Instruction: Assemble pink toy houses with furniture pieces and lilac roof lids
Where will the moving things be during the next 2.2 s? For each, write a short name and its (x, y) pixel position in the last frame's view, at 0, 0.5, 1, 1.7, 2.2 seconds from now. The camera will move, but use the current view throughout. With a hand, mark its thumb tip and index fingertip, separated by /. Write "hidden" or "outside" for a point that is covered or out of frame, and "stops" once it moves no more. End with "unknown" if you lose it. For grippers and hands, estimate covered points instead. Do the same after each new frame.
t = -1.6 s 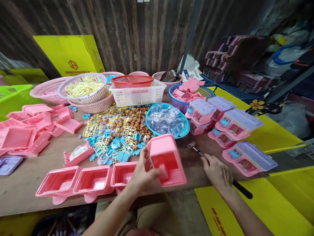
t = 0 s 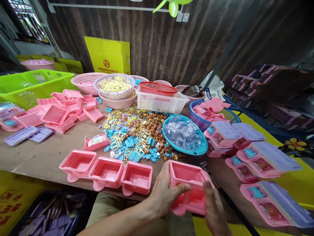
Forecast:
pink toy house body: (190, 187) (168, 183) (166, 178) (159, 170) (159, 170)
left hand: (192, 185)/(180, 169) (130, 183)/(134, 158) (133, 188)/(133, 161) (106, 145)/(111, 142) (115, 141)/(119, 139)
right hand: (204, 180)/(191, 170) (178, 187)/(180, 170) (178, 181)/(178, 167) (146, 133)/(137, 133) (137, 130)/(137, 131)

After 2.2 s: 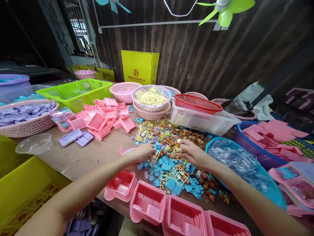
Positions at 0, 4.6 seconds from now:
lilac basket of yellow parts: (152, 98) (202, 143)
left hand: (150, 159)/(154, 157) (147, 114)/(145, 115)
right hand: (179, 153)/(178, 155) (236, 143)/(230, 134)

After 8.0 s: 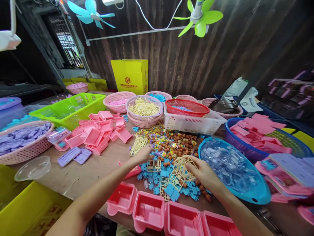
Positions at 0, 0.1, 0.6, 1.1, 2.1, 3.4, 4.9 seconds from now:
bunch of yellow furniture frames: (185, 168) (187, 167) (175, 169) (175, 167) (133, 174) (153, 166) (174, 204)
left hand: (151, 155)/(153, 151) (145, 143)/(145, 141) (142, 144)/(136, 138) (139, 139)/(137, 142) (131, 167)/(132, 165) (128, 166)/(130, 163) (174, 191)/(177, 193)
right hand: (184, 162)/(181, 161) (185, 162)/(183, 163) (174, 163)/(173, 166) (177, 162)/(174, 163) (157, 137)/(157, 135) (156, 167)/(155, 168) (175, 187)/(165, 184)

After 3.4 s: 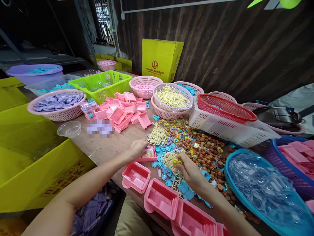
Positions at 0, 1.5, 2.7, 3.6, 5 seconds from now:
bunch of yellow furniture frames: (172, 160) (200, 214) (192, 220) (196, 218) (196, 218)
left hand: (145, 151)/(146, 150) (198, 196)/(200, 199) (187, 217)/(193, 200) (167, 164)/(172, 159) (160, 131)/(158, 130)
right hand: (177, 163)/(176, 163) (201, 193)/(187, 185) (194, 222)/(191, 198) (195, 181)/(190, 177) (163, 134)/(163, 131)

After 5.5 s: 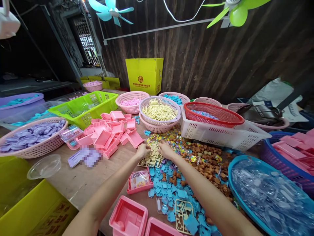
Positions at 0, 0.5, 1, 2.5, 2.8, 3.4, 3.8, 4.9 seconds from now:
bunch of yellow furniture frames: (153, 155) (156, 154) (157, 159) (160, 192) (161, 195) (164, 215) outside outside
left hand: (154, 148)/(153, 147) (154, 155)/(153, 156) (157, 168)/(156, 170) (138, 177)/(139, 177) (138, 177)/(138, 173) (162, 192)/(157, 192) outside outside
right hand: (155, 149)/(155, 145) (160, 155)/(156, 152) (166, 163)/(161, 158) (165, 191)/(160, 190) (166, 194)/(162, 194) (173, 215)/(162, 208) outside outside

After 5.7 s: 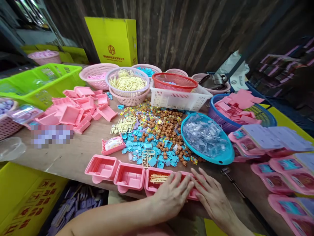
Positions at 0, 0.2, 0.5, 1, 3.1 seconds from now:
left hand: (187, 196)/(193, 181) (188, 193)/(186, 184) (193, 186)/(191, 177) (164, 156)/(166, 145) (129, 75)/(128, 75)
right hand: (196, 191)/(189, 176) (198, 189)/(190, 178) (197, 186)/(190, 179) (170, 126)/(164, 122) (131, 76)/(132, 75)

